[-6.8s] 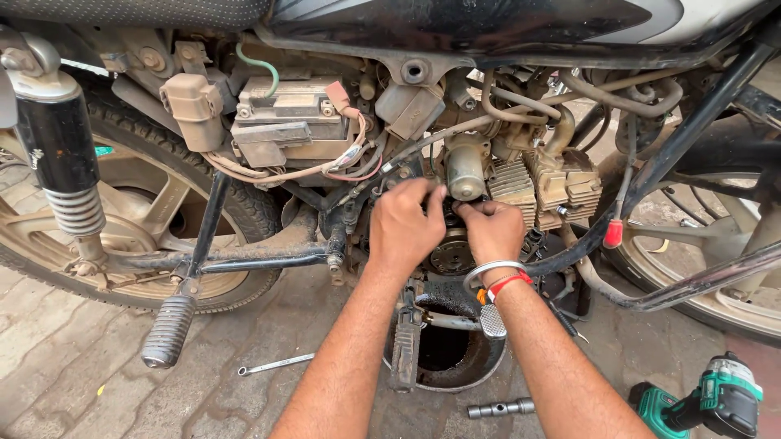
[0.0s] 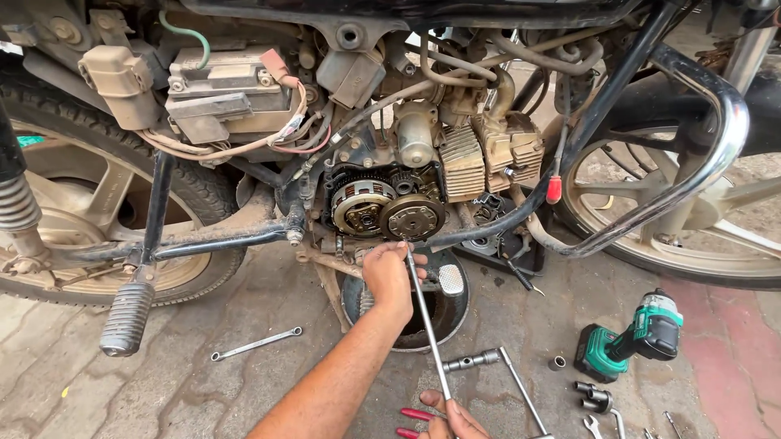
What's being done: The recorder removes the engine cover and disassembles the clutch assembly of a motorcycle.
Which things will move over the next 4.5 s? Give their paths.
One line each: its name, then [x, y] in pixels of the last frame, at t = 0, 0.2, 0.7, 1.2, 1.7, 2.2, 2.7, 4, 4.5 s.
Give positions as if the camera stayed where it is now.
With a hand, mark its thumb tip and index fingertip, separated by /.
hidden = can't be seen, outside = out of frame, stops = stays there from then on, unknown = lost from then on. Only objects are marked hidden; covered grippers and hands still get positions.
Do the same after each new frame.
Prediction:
long steel T-handle socket wrench: [433, 344] [429, 342] [428, 339] [432, 339] [427, 338] [426, 330] [425, 324] [468, 341] [466, 331]
left hand: [403, 243]/[412, 246] [401, 243]/[408, 246] [401, 242]/[411, 246] [402, 245]/[412, 247] [402, 246]/[415, 247] [392, 225]/[402, 229] [393, 223]/[403, 225] [436, 241]/[440, 238] [434, 232]/[439, 231]
right hand: [455, 403]/[425, 392] [455, 401]/[425, 392] [445, 404]/[424, 399] [436, 406]/[430, 399] [443, 416]/[446, 402] [433, 399]/[419, 386] [441, 390]/[416, 374] [482, 409]/[456, 393] [484, 395]/[453, 380]

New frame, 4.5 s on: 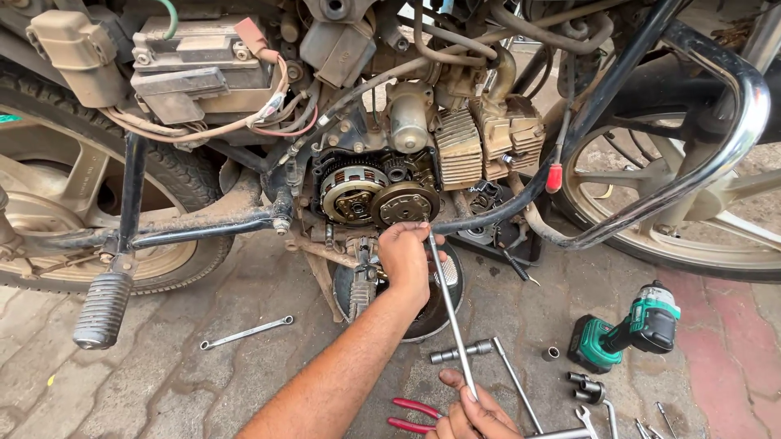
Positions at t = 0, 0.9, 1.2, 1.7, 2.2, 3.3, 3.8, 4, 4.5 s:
left hand: [424, 227]/[430, 226] [427, 218]/[441, 230] [427, 215]/[442, 227] [446, 227]/[444, 235] [432, 224]/[446, 227] [451, 231]/[448, 240] [438, 220]/[441, 227] [436, 212]/[439, 221] [419, 219]/[436, 228]
right hand: [473, 393]/[442, 378] [446, 405]/[461, 367] [442, 404]/[459, 371] [450, 348]/[443, 353] [455, 344]/[439, 353] [459, 349]/[450, 349] [457, 350]/[458, 359] [457, 336]/[457, 354] [458, 372]/[458, 383]

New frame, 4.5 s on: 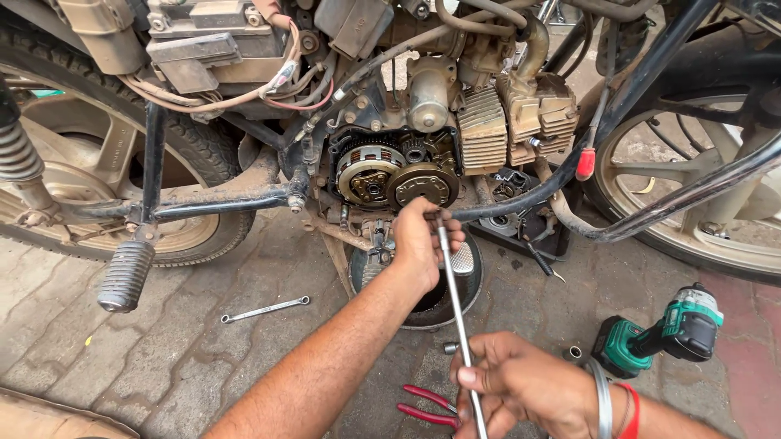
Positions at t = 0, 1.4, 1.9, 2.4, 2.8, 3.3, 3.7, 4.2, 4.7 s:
long steel T-handle socket wrench: [459, 323] [461, 308] [455, 306] [449, 308] [450, 312] [452, 312] [452, 311] [457, 315] [432, 344]
left hand: [432, 205]/[450, 215] [431, 185]/[448, 193] [432, 185]/[448, 201] [429, 182]/[445, 195] [430, 179]/[445, 189] [432, 178]/[441, 188] [432, 177]/[440, 187] [427, 181]/[438, 187] [386, 215]/[398, 222]
right hand: [460, 367]/[460, 378] [456, 316]/[445, 325] [455, 309]/[435, 319] [447, 317]/[442, 331] [450, 336]/[446, 335] [446, 334]/[446, 345] [451, 330]/[445, 336] [454, 329]/[447, 338] [431, 385]/[428, 386]

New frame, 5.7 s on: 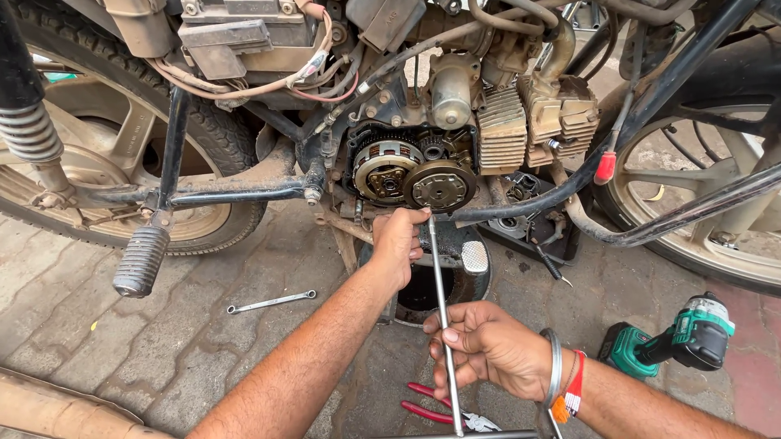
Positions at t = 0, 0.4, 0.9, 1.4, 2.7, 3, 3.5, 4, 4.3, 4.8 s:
long steel T-handle socket wrench: [444, 323] [440, 323] [445, 325] [449, 326] [437, 332] [433, 323] [431, 315] [426, 310] stops
left hand: [426, 212]/[418, 221] [430, 215]/[425, 224] [425, 211]/[431, 219] [426, 209]/[433, 216] [413, 203]/[427, 212] [403, 200]/[418, 208] [415, 192]/[431, 204] [411, 192]/[422, 203] [410, 193]/[420, 204] [412, 188]/[425, 199]
right hand: [440, 329]/[430, 334] [438, 330]/[436, 341] [436, 333]/[436, 348] [425, 339]/[436, 355] [426, 370]/[431, 374] [424, 344]/[425, 352] [425, 327]/[422, 337] [425, 322]/[411, 324] [421, 319]/[424, 336] [417, 321]/[416, 334]

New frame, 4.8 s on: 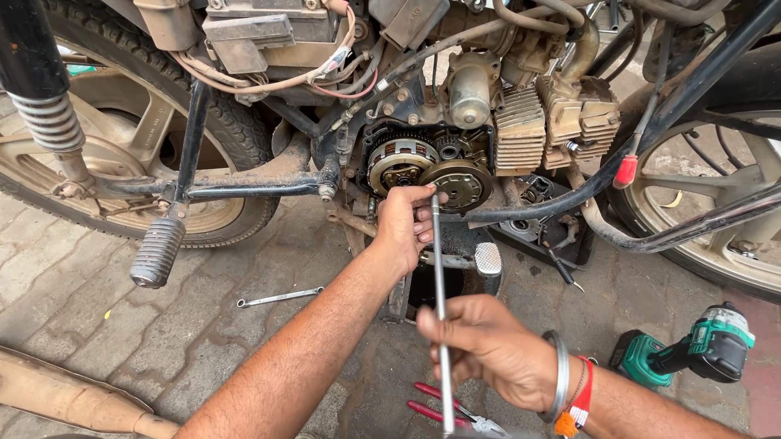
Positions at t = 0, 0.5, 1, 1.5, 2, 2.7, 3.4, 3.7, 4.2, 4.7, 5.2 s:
long steel T-handle socket wrench: [442, 312] [451, 312] [444, 316] [457, 320] [454, 329] [446, 438] stops
left hand: [429, 187]/[442, 199] [432, 187]/[442, 197] [434, 183]/[444, 194] [431, 189]/[443, 196] [437, 193]/[446, 204] [492, 226]/[496, 236] [546, 357]/[554, 329] [668, 332]/[662, 321] outside/[773, 289] [600, 297]/[551, 275] [599, 256]/[557, 238]
right hand: [433, 323]/[431, 336] [425, 322]/[436, 344] [440, 323]/[422, 326] [443, 313]/[441, 328] [441, 331]/[440, 341] outside [550, 326]/[532, 306] [662, 301]/[636, 268] outside outside outside

